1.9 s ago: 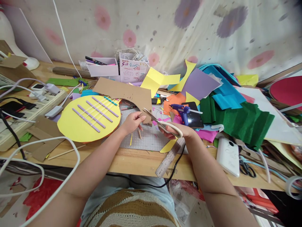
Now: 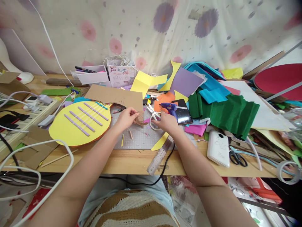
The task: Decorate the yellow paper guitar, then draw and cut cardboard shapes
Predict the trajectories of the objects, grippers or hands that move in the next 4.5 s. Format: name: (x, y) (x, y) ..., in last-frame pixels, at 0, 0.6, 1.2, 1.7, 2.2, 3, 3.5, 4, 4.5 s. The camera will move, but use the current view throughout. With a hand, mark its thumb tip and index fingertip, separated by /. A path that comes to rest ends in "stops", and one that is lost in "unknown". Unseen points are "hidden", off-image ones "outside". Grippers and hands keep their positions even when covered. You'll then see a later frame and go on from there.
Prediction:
crescent-shaped cardboard cutout: (140, 124) (139, 122) (139, 123) (139, 123) (138, 121) (138, 113) (138, 113) (135, 112) (140, 112)
small rounded cardboard piece: (139, 117) (137, 118) (137, 120) (138, 119) (137, 117) (139, 121) (139, 120) (133, 120) (132, 113)
left hand: (138, 114)/(136, 115) (136, 115)/(134, 116) (139, 116)/(136, 118) (141, 115)/(138, 118) (138, 110)/(138, 114) (141, 119)/(138, 119) (141, 120)/(139, 119) (136, 115)/(136, 117) (134, 109)/(132, 106)
right hand: (152, 120)/(160, 117) (141, 120)/(143, 121) (139, 124)/(142, 123) (139, 122)/(143, 120) (139, 120)/(143, 119) (143, 118)/(149, 115) (142, 118)/(149, 116) (138, 123)/(140, 120) (139, 121)/(142, 121)

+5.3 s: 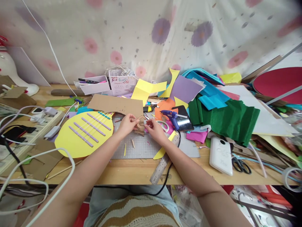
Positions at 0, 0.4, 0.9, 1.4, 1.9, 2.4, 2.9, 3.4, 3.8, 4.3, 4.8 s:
large brown cardboard sheet: (118, 105) (118, 105) (119, 105) (117, 103) (124, 103) (126, 99) (126, 101) (113, 113) stops
crescent-shaped cardboard cutout: (142, 122) (141, 121) (135, 117) (135, 118) (139, 116) (141, 113) (142, 114) (138, 121) (134, 126) stops
small rounded cardboard piece: (139, 122) hidden hidden hidden hidden (125, 130) (125, 130) hidden hidden hidden hidden
black pen: (118, 120) (118, 120) (118, 120) (118, 120) (118, 120) (129, 117) (127, 108) (135, 116) (149, 116) (143, 125) (147, 113)
left hand: (140, 121)/(135, 119) (132, 118)/(129, 117) (134, 123)/(129, 121) (136, 127)/(130, 124) (127, 121)/(126, 121) (125, 121)/(123, 118) (121, 117)/(122, 116) (136, 120)/(138, 122) (133, 123)/(133, 122) (133, 129)/(133, 120) (133, 130)/(132, 119)
right hand: (145, 125)/(146, 124) (145, 126)/(146, 124) (142, 119)/(142, 120) (140, 120)/(144, 114) (143, 117)/(148, 113) (145, 115)/(150, 113) (145, 116)/(149, 113) (143, 121)/(144, 118) (145, 115)/(146, 116) (138, 125)/(141, 122) (148, 110)/(144, 114)

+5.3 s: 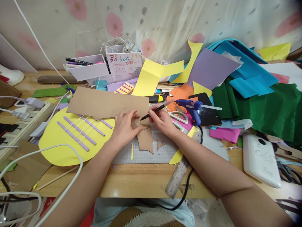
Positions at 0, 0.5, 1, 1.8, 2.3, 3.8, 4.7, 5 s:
right hand: (149, 110)/(150, 114) (146, 115)/(148, 120) (145, 115)/(145, 119) (146, 114)/(146, 114) (147, 114)/(148, 116) (147, 116)/(152, 121) (150, 116)/(156, 121) (149, 117)/(153, 121)

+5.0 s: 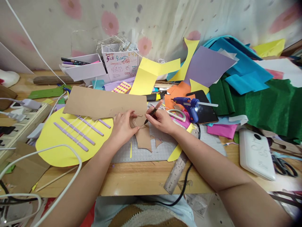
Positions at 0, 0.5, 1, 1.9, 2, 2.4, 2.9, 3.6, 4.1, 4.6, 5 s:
black pen: (153, 113) (157, 108) (151, 107) (155, 107) (155, 107) (155, 108) (158, 106) (151, 117) (148, 119) (154, 114) (156, 112)
right hand: (146, 115)/(151, 120) (149, 109)/(149, 111) (144, 108)/(144, 111) (149, 107)/(149, 110) (149, 107)/(150, 110) (149, 109)/(150, 112) (151, 106)/(152, 109) (145, 117)/(147, 121) (141, 123)/(141, 124) (146, 118)/(150, 122) (149, 115)/(154, 119)

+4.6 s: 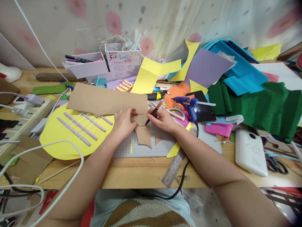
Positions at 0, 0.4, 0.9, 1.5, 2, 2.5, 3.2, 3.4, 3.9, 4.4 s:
crescent-shaped cardboard cutout: (137, 120) (138, 120) (137, 120) (134, 115) (130, 111) (138, 118) stops
black pen: (154, 112) (156, 110) (157, 109) (163, 103) (162, 103) (163, 104) (161, 104) (161, 104) (158, 105) (154, 108)
left hand: (137, 122)/(136, 111) (137, 122)/(136, 111) (137, 122)/(136, 112) (133, 117)/(133, 106) (125, 112)/(126, 103) (137, 121)/(138, 112) (137, 122)/(138, 113) (137, 122)/(138, 113) (136, 122)/(137, 113) (126, 119)/(135, 111)
right hand: (147, 115)/(150, 119) (150, 112)/(155, 117) (150, 111)/(155, 116) (158, 101)/(158, 106) (156, 100)/(154, 100) (155, 101)/(153, 101) (154, 102)/(151, 101) (153, 102)/(151, 101) (151, 104)/(148, 102) (148, 108)/(145, 105)

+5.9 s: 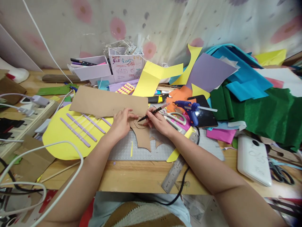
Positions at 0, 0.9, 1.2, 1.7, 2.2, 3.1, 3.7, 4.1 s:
black pen: (152, 113) (149, 118) (148, 120) (148, 121) (148, 120) (153, 115) (155, 110) (146, 106)
left hand: (125, 123)/(134, 111) (125, 124)/(133, 112) (125, 124)/(133, 112) (125, 123)/(133, 112) (125, 124)/(133, 113) (130, 123)/(134, 114) (136, 123)/(135, 114) (136, 123)/(132, 109)
right hand: (147, 112)/(148, 116) (142, 121)/(142, 124) (140, 124)/(140, 125) (140, 125)/(140, 126) (139, 122)/(139, 123) (145, 116)/(144, 119) (148, 108)/(149, 111) (140, 107)/(144, 108)

